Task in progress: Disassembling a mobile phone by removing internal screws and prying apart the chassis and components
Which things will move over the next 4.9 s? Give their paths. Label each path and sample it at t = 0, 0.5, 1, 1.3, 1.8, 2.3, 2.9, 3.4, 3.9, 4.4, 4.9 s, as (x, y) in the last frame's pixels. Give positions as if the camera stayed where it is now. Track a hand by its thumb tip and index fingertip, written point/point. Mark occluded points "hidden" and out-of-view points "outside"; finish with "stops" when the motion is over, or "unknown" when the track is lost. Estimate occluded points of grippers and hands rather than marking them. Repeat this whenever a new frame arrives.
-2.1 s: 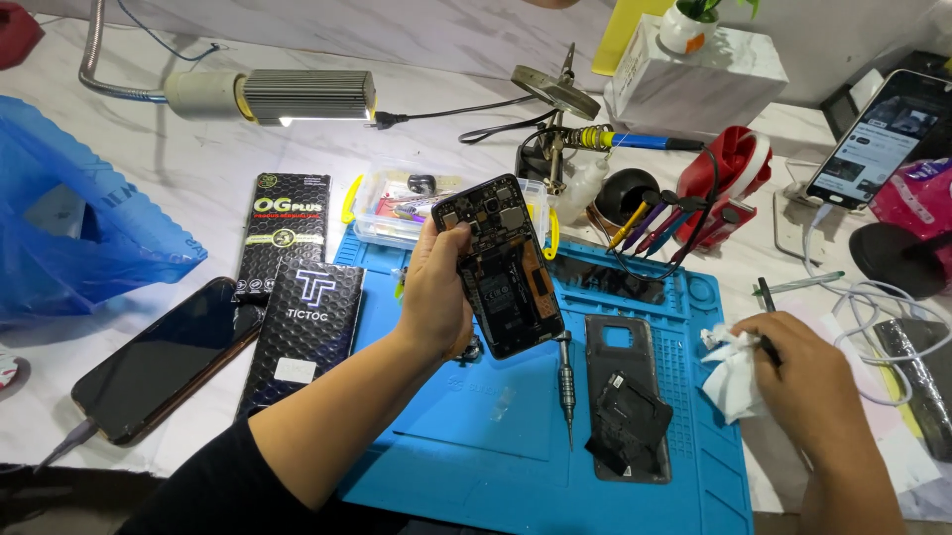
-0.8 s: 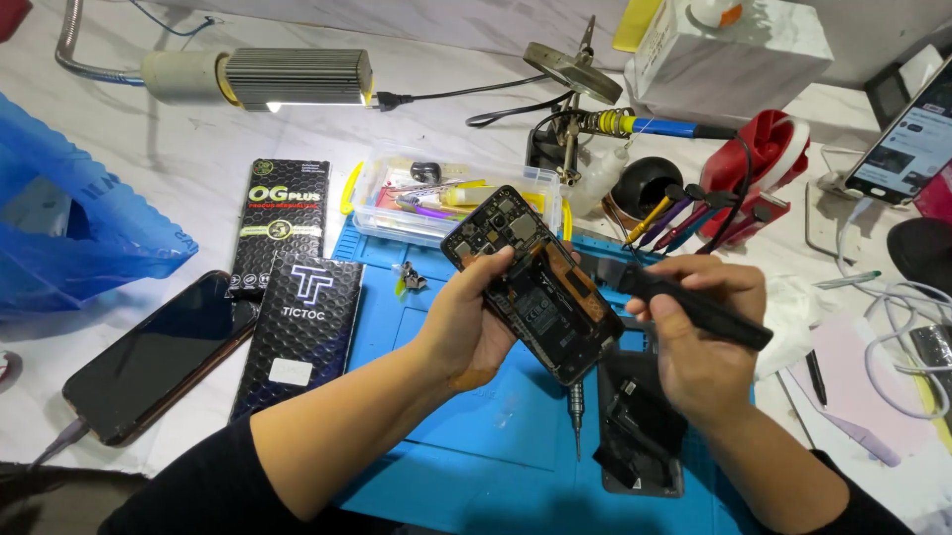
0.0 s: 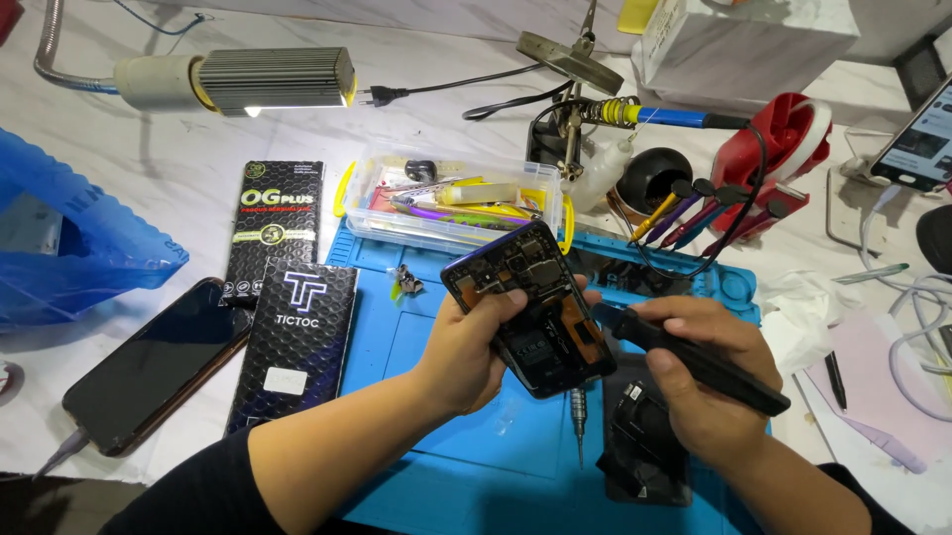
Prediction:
opened smartphone chassis: (528, 309) (528, 311) (535, 327) (530, 332) (531, 340) (533, 333) (520, 317) (527, 323) (536, 325) (530, 335) (521, 321)
black pry tool: (690, 358) (665, 380) (663, 397) (693, 355) (682, 331) (682, 332) (707, 380) (646, 371) (666, 353) (661, 339) (742, 364)
black phone battery with orange flex cable: (547, 343) (547, 344) (546, 360) (546, 370) (543, 381) (543, 373) (535, 351) (544, 358) (552, 365) (548, 374) (536, 356)
left hand: (526, 294)/(557, 267) (532, 302)/(564, 269) (551, 336)/(574, 299) (543, 328)/(576, 299) (548, 325)/(568, 300) (543, 309)/(551, 282) (513, 297)/(547, 273) (521, 313)/(562, 273) (520, 325)/(586, 257) (523, 356)/(589, 268) (476, 297)/(563, 248)
right hand: (657, 352)/(675, 329) (621, 361)/(634, 349) (617, 375)/(628, 366) (644, 354)/(648, 333) (648, 341)/(642, 323) (655, 333)/(648, 312) (664, 345)/(638, 339) (600, 349)/(605, 358) (611, 348)/(602, 351) (596, 350)/(595, 353) (744, 352)/(661, 335)

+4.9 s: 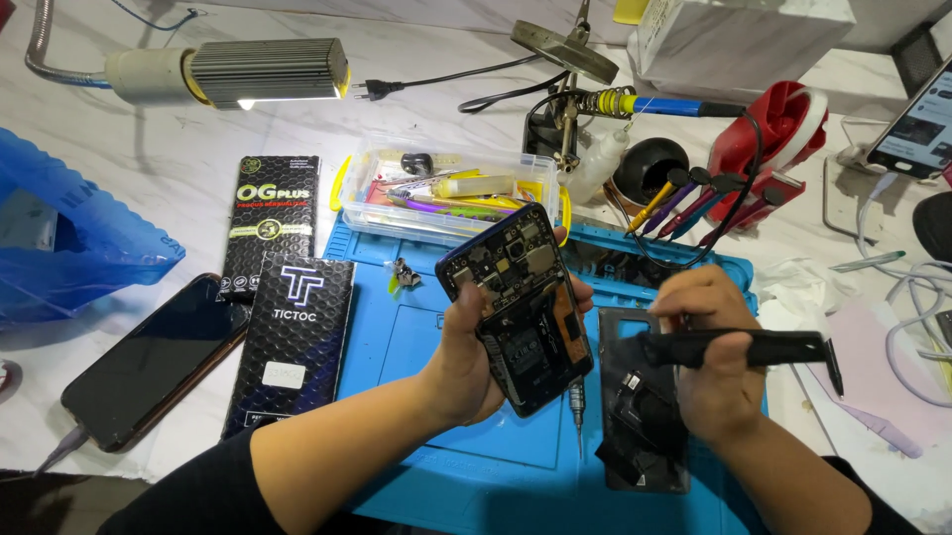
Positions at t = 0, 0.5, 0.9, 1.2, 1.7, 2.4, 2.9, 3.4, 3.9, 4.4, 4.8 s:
opened smartphone chassis: (516, 309) (522, 312) (532, 317) (545, 325) (527, 316) (534, 318) (529, 323) (551, 354) (534, 327) (534, 328) (541, 331)
black pry tool: (736, 348) (684, 361) (666, 389) (645, 412) (680, 381) (668, 385) (673, 387) (672, 407) (689, 332) (703, 336) (693, 365)
black phone battery with orange flex cable: (531, 343) (535, 350) (543, 352) (540, 353) (537, 354) (536, 355) (536, 356) (537, 361) (538, 366) (541, 365) (549, 366)
left hand: (470, 284)/(558, 236) (473, 291)/(563, 239) (504, 349)/(573, 257) (535, 385)/(580, 272) (492, 311)/(560, 250) (518, 363)/(575, 283) (512, 347)/(575, 271) (528, 417)/(589, 292) (504, 306)/(585, 265) (492, 263)/(587, 260) (519, 317)/(598, 311)
right hand: (738, 336)/(656, 321) (623, 340)/(622, 325) (606, 356)/(609, 338) (590, 357)/(600, 340) (617, 354)/(623, 337) (613, 352)/(622, 335) (614, 351)/(624, 336) (617, 368)/(620, 353) (632, 331)/(648, 315) (645, 330)/(654, 314) (628, 341)/(642, 326)

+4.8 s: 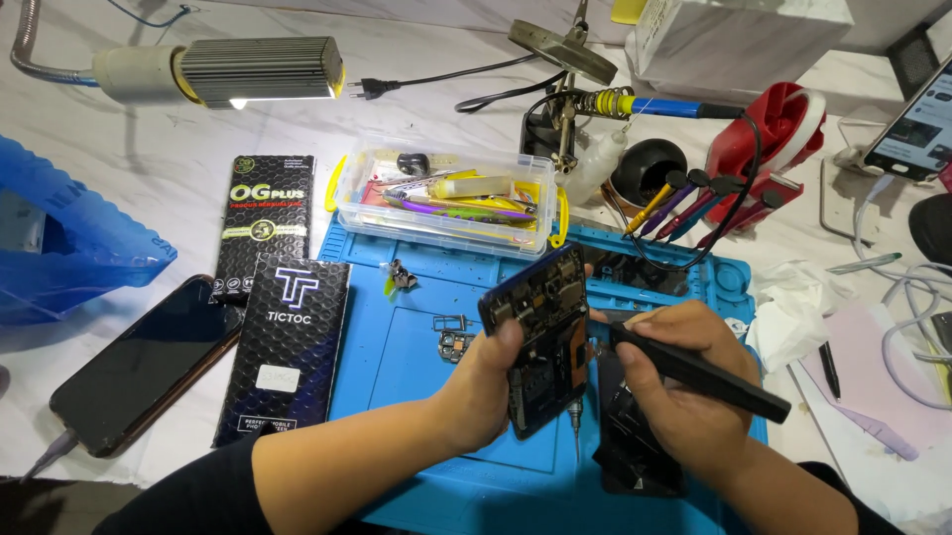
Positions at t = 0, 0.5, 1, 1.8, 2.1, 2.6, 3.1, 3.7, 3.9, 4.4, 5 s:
opened smartphone chassis: (540, 337) (551, 343) (546, 353) (523, 322) (506, 292) (497, 282) (478, 257) (475, 252) (487, 258) (528, 319) (543, 353)
black pry tool: (693, 372) (699, 342) (680, 332) (650, 342) (655, 318) (690, 298) (681, 299) (595, 351) (603, 346) (680, 323) (708, 391)
black phone battery with orange flex cable: (547, 373) (552, 380) (552, 390) (561, 360) (568, 329) (600, 309) (597, 327) (527, 406) (531, 422) (531, 422) hidden
left hand: (518, 324)/(597, 316) (524, 364)/(602, 311) (522, 288)/(599, 290) (487, 262)/(560, 259) (477, 241)/(555, 264) (455, 226)/(550, 234) (428, 212)/(529, 222) (461, 230)/(530, 221) (497, 254)/(544, 233) (548, 285)/(539, 265) (573, 327)/(561, 312)
right hand: (627, 346)/(642, 331) (637, 351)/(646, 335) (617, 354)/(613, 338) (582, 360)/(585, 359) (585, 334)/(604, 339) (630, 302)/(625, 299) (619, 313)/(618, 314) (561, 358)/(561, 355) (569, 347)/(579, 345) (643, 316)/(673, 296) (654, 370)/(679, 349)

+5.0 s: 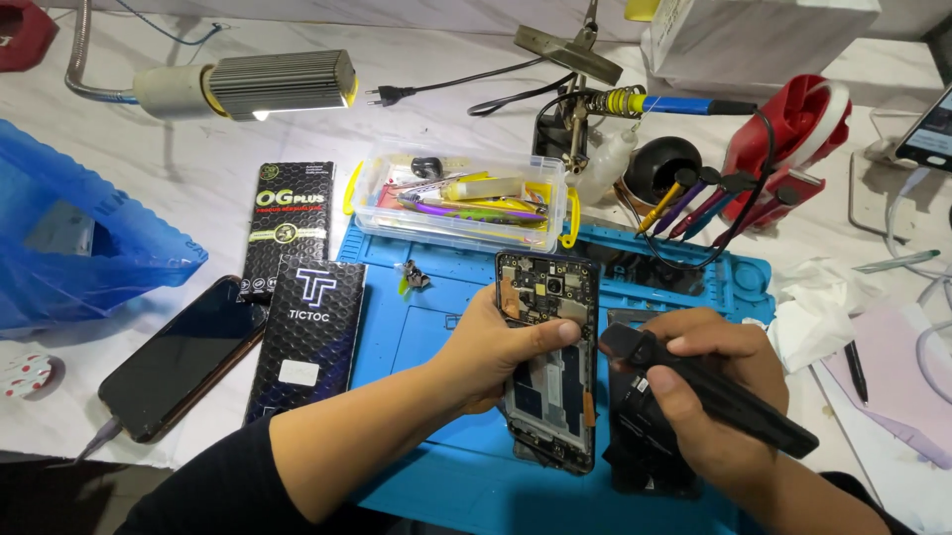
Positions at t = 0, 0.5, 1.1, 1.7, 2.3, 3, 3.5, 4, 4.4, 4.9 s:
opened smartphone chassis: (547, 352) (546, 352) (557, 358) (557, 363) (560, 358) (563, 364) (562, 371) (559, 358) (582, 365) (595, 358)
black pry tool: (708, 391) (707, 389) (702, 378) (702, 371) (704, 389) (709, 404) (752, 380) (663, 395) (694, 438) (646, 432)
left hand: (576, 326)/(566, 312) (579, 334)/(558, 293) (595, 350)/(586, 332) (595, 365)/(543, 226) (603, 374)/(544, 227) (596, 380)/(560, 227) (598, 377)/(561, 231) (595, 360)/(546, 222) (592, 392)/(514, 260) (603, 382)/(593, 345)
right hand: (655, 369)/(679, 348) (652, 368)/(670, 348) (640, 362)/(650, 345) (640, 349)/(653, 333) (643, 365)/(655, 350) (641, 380)/(656, 359) (762, 356)/(698, 347) (605, 394)/(629, 389) (632, 396)/(643, 371) (621, 373)/(630, 354)

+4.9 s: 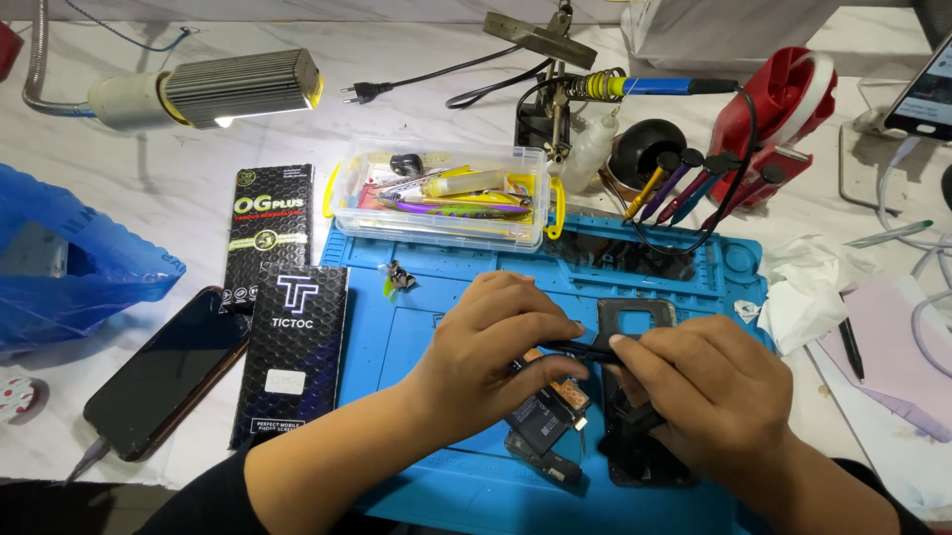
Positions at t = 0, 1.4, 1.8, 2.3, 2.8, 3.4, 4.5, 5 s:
opened smartphone chassis: (580, 351) (591, 375) (587, 359) (576, 338) (576, 339) (581, 352) (583, 358) (584, 363)
black pry tool: (635, 424) (631, 437) (639, 415) (638, 404) (628, 401) (620, 388) hidden hidden
left hand: (589, 375)/(577, 337) (599, 385)/(585, 371) (592, 370)/(579, 356) (577, 342)/(569, 330) (575, 342)/(570, 326) (571, 348)/(581, 328) (570, 351)/(576, 333) (567, 352)/(580, 339)
right hand: (608, 364)/(617, 344) (609, 377)/(617, 373) (599, 368)/(610, 348) (597, 347)/(606, 341) (603, 339)/(602, 335) (613, 343)/(612, 334) (605, 342)/(606, 337) (603, 350)/(603, 344)

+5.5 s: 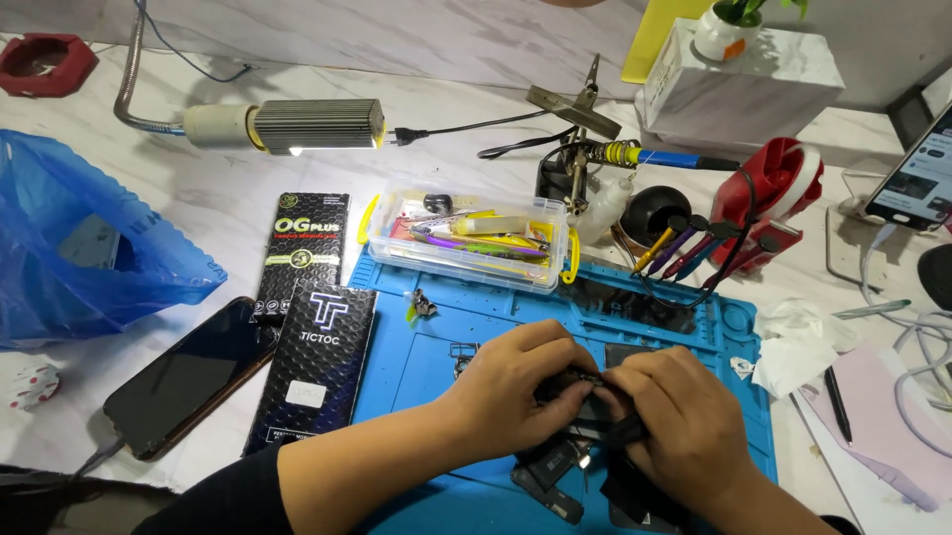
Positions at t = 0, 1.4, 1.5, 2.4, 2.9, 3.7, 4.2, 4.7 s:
opened smartphone chassis: (592, 391) (589, 405) (590, 406) (582, 409) (590, 414) (596, 423) (591, 401) (591, 394)
black pry tool: (626, 431) (621, 445) (615, 443) (605, 446) (623, 467) (625, 467) (658, 441) (641, 430)
left hand: (584, 383)/(593, 372) (579, 388)/(594, 382) (581, 390)/(592, 385) (578, 394)/(583, 383) (581, 396)/(586, 399) (585, 417)/(573, 430) (579, 388)/(582, 379) (590, 390)/(591, 371)
right hand: (619, 390)/(614, 379) (603, 391)/(608, 386) (606, 393)/(610, 388) (603, 389)/(613, 388) (601, 407)/(610, 403) (607, 413)/(604, 423) (612, 399)/(614, 374) (626, 378)/(625, 373)

